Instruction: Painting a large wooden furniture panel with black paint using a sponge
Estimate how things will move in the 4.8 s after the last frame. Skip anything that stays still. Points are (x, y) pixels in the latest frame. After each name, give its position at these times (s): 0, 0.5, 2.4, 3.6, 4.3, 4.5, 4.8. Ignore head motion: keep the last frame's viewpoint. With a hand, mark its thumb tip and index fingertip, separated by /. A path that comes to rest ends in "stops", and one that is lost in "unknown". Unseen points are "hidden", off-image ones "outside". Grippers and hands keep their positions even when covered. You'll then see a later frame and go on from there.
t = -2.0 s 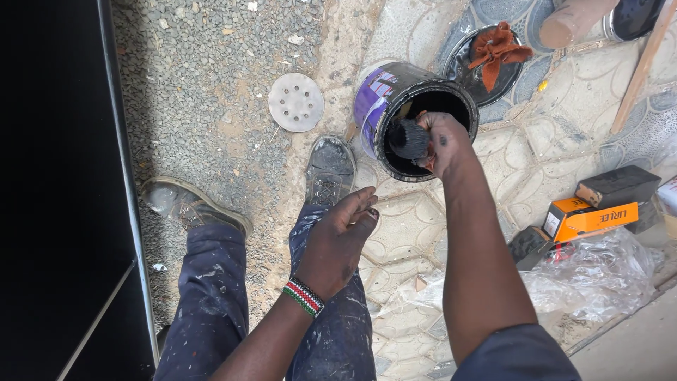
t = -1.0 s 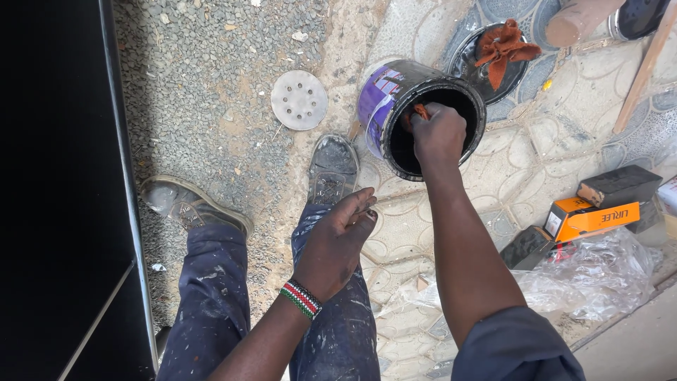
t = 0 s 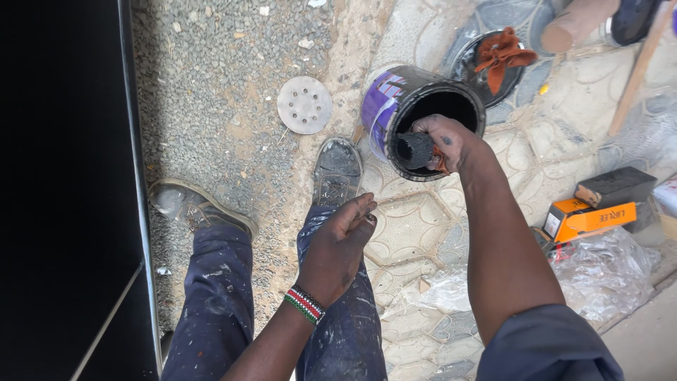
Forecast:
paint-soaked sponge pad with orange cloth: (419, 150) (483, 153) outside hidden hidden hidden hidden
right hand: (422, 152)/(415, 147) (469, 75)/(457, 27) outside unknown

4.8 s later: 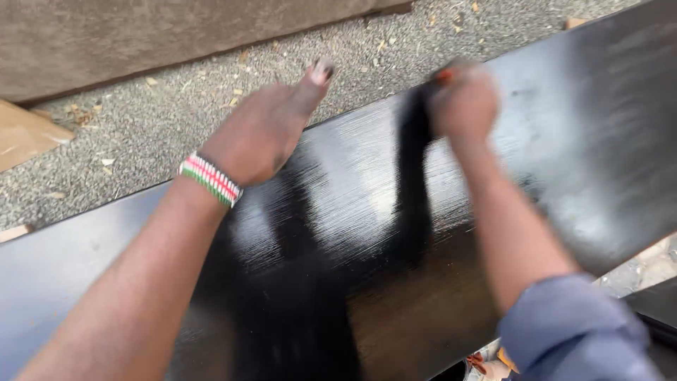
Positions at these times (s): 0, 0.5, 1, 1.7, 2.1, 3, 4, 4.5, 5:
paint-soaked sponge pad with orange cloth: (444, 83) (228, 129) (459, 338) outside outside outside (525, 343) (506, 324) (502, 325)
open purple can of black paint: (450, 373) (450, 373) (450, 373) (450, 373) (450, 373) (424, 364) (513, 326) stops
left hand: (328, 90)/(307, 89) (202, 184)/(223, 145) (421, 379)/(418, 374) outside outside (394, 372)/(392, 354) (496, 333)/(493, 323) (521, 371)/(502, 349) (520, 359)/(507, 339)
right hand: (448, 98)/(437, 90) (259, 137)/(258, 138) (457, 331)/(460, 318) outside outside outside (525, 342)/(525, 343) (505, 328)/(506, 333) (503, 328)/(502, 328)

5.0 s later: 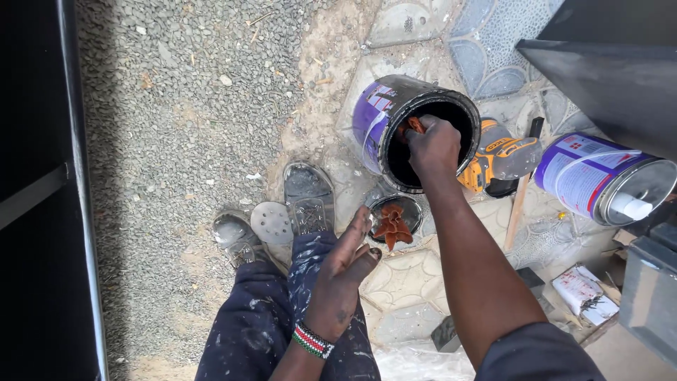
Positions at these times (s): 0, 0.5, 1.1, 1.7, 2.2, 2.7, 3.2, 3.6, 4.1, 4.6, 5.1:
paint-soaked sponge pad with orange cloth: (410, 129) (413, 158) (420, 169) outside hidden hidden hidden hidden outside hidden outside
left hand: (377, 254)/(364, 208) (390, 255)/(383, 212) (360, 226)/(365, 203) unknown
right hand: (413, 134)/(412, 136) (419, 157)/(416, 141) (423, 167)/(423, 166) unknown

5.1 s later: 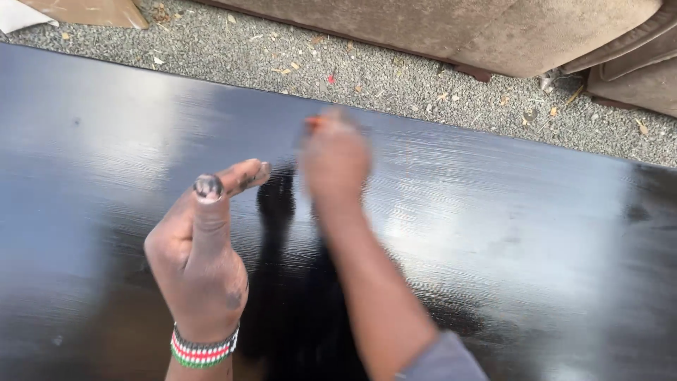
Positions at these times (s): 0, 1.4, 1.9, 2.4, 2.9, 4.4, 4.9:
paint-soaked sponge pad with orange cloth: (318, 125) (527, 370) outside outside outside outside outside
left hand: (214, 181)/(258, 171) outside outside outside outside outside outside
right hand: (330, 131)/(328, 131) (526, 366)/(525, 357) outside outside outside outside outside

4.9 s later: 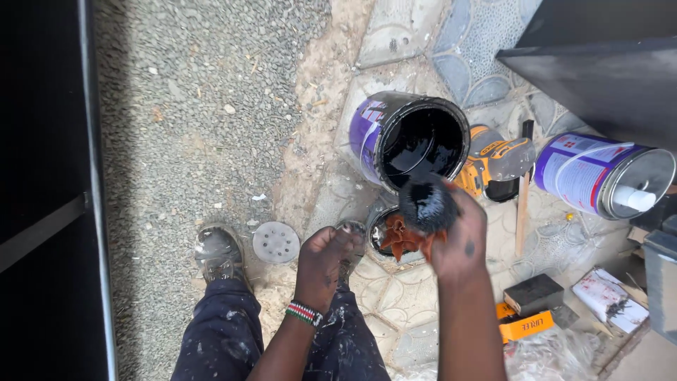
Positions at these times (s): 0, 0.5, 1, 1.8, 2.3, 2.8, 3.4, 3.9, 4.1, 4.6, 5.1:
paint-soaked sponge pad with orange cloth: (427, 210) (407, 264) (419, 266) (381, 260) outside hidden outside outside hidden hidden hidden
open purple can of black paint: (409, 141) (409, 141) (391, 152) (385, 199) stops
left hand: (350, 229)/(353, 240) (351, 189)/(331, 163) (349, 198)/(340, 191) (296, 311)/(297, 313) unknown
right hand: (438, 188)/(427, 191) (426, 262)/(411, 249) (429, 268)/(419, 261) (420, 261)/(403, 245) outside unknown

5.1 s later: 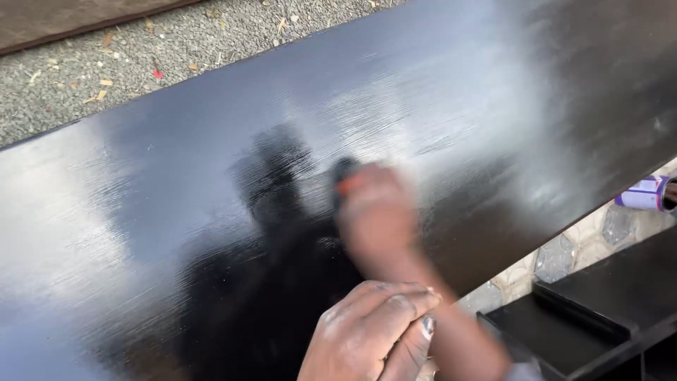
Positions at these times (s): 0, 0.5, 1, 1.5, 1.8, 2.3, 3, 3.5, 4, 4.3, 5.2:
paint-soaked sponge pad with orange cloth: (347, 178) (194, 281) (447, 350) (430, 368) (420, 340) (404, 328) (406, 347) (408, 329) (406, 342) (406, 350) (462, 368)
left hand: (431, 322)/(439, 302) outside/(492, 380) outside (430, 371)/(426, 368) (422, 372)/(415, 352) (415, 372)/(409, 353) (413, 371)/(407, 355) (412, 370)/(407, 355) (410, 370)/(404, 355) (409, 373)/(403, 358) outside
right hand: (373, 177)/(369, 174) (230, 267)/(235, 272) (446, 342)/(449, 345) (435, 365)/(431, 372) (419, 345)/(416, 343) (404, 332)/(402, 331) (410, 343)/(411, 340) (407, 331)/(407, 333) (409, 343)/(410, 337) (407, 343)/(410, 342) (481, 369)/(460, 341)

